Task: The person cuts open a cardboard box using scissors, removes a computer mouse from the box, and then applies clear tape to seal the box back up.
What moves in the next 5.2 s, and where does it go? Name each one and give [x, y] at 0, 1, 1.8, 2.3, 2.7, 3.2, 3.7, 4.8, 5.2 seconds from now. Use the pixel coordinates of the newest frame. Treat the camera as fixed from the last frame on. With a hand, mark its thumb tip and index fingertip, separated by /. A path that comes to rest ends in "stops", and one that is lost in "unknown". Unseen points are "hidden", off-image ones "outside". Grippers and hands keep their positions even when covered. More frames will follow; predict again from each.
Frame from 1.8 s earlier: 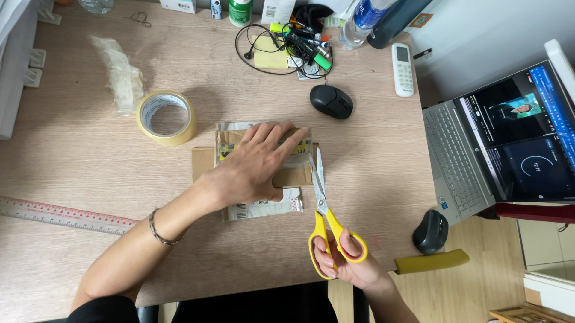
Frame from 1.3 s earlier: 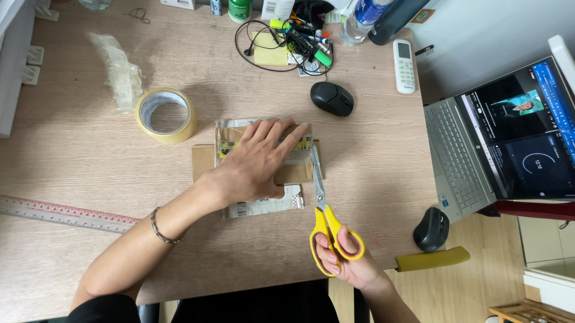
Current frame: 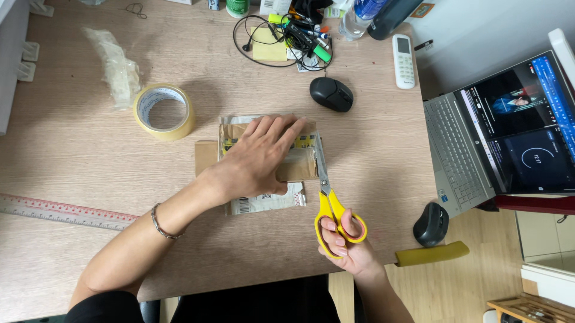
brown cardboard box: [270, 158] [277, 160] [285, 174] [285, 170] [288, 168] [289, 173] [287, 172] [279, 151] [273, 165]
yellow-handled scissors: [326, 191] [358, 226] [337, 213] [334, 212] [327, 205] [326, 203] [325, 201] [363, 197] [360, 181]
left hand: [284, 194]/[304, 119] [269, 200]/[303, 127] [276, 217]/[319, 129] [275, 209]/[305, 108] [277, 209]/[304, 109] [277, 212]/[311, 117] [277, 212]/[308, 114] [292, 165]/[277, 87] [301, 179]/[267, 96]
right hand: [350, 215]/[336, 233] [398, 257]/[362, 267] [376, 234]/[364, 258] [369, 233]/[360, 250] [353, 229]/[348, 249] [352, 223]/[343, 248] [341, 228]/[348, 241] [375, 251]/[348, 230] [323, 212]/[325, 188]

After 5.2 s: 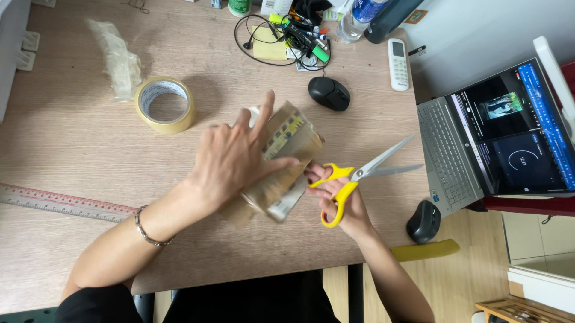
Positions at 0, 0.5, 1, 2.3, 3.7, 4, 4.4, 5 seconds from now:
brown cardboard box: [274, 157] [283, 169] [275, 147] stops
yellow-handled scissors: [358, 175] [347, 139] [352, 204] [315, 188] [307, 185] [311, 185] [358, 168] [360, 164]
left hand: [302, 171]/[270, 89] [281, 209]/[295, 162] [288, 195]/[297, 119] [290, 192]/[295, 116] [287, 199]/[293, 99] [287, 198]/[297, 101] [272, 192]/[288, 121] [263, 188]/[288, 146]
right hand: [322, 204]/[324, 181] [310, 157]/[317, 145] [364, 238]/[347, 252] [335, 211]/[331, 239] [320, 215]/[337, 230] [327, 213]/[346, 235] [355, 193]/[365, 207] [364, 182]/[373, 171]

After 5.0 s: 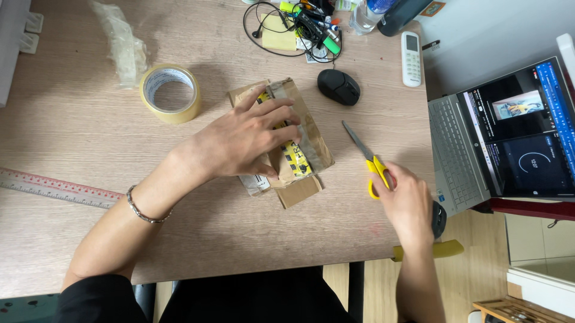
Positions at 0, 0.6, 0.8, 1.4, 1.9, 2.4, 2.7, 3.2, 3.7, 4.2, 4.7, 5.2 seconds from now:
brown cardboard box: [284, 138] [279, 142] [269, 152] [269, 156] [272, 158] [273, 159] [274, 154] [276, 155] [276, 156] [277, 153] [280, 150] [280, 149]
yellow-handled scissors: [371, 160] [378, 173] stops
left hand: [269, 179]/[297, 138] [286, 217]/[282, 139] [286, 222]/[290, 141] [285, 129]/[279, 115] [276, 121]/[276, 115] [273, 118]/[268, 113] [259, 112]/[264, 107] [259, 109]/[259, 100] [257, 109]/[253, 101] [257, 96]/[260, 90] [253, 95]/[260, 76] [288, 131]/[290, 90]
right hand: [372, 177]/[382, 166] [305, 148]/[324, 118] [312, 141]/[335, 109] [304, 142]/[321, 101] [311, 131]/[326, 101] [313, 131]/[325, 111] [319, 130]/[326, 107] [320, 126]/[332, 101] [322, 123]/[345, 101] [310, 228]/[308, 176] [306, 206]/[306, 204] [301, 198]/[295, 200]

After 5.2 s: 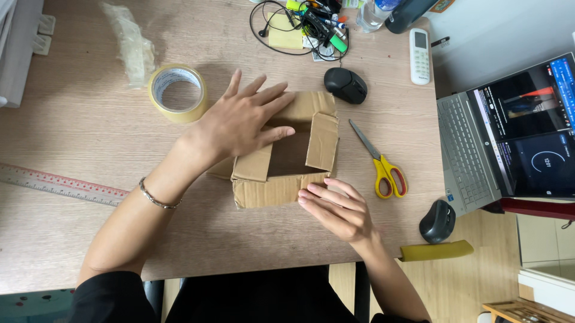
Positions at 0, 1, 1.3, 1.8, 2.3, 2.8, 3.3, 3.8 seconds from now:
left hand: [293, 131]/[295, 90] [197, 115]/[255, 94] [250, 120]/[267, 99] [284, 133]/[278, 93] [283, 138]/[280, 92] [262, 127]/[268, 76] [210, 130]/[242, 103] [208, 123]/[223, 104]
right hand: [306, 199]/[301, 200] [293, 154]/[301, 151] [339, 140]/[334, 149] [344, 148]/[358, 159] [339, 137]/[353, 158] [406, 124]/[396, 145] [361, 138]/[359, 132] [356, 141]/[379, 116]

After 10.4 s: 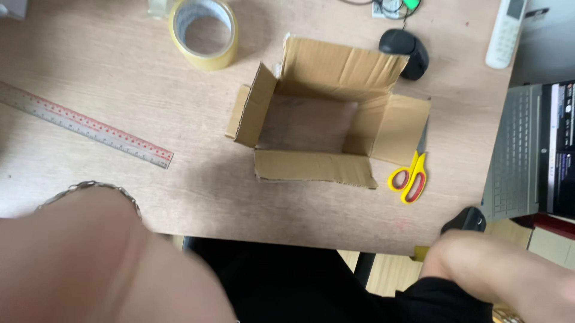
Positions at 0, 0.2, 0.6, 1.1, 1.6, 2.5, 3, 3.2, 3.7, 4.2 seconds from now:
brown cardboard box: [319, 118] [319, 118] [326, 124] [329, 128] [335, 141] [339, 134] [334, 112] [338, 108] [346, 114] [346, 114]
roll of clear packing tape: [205, 32] [205, 32] [205, 32] [205, 32] [205, 32] [205, 32] [205, 32] [205, 32] [245, 13] [398, 87]

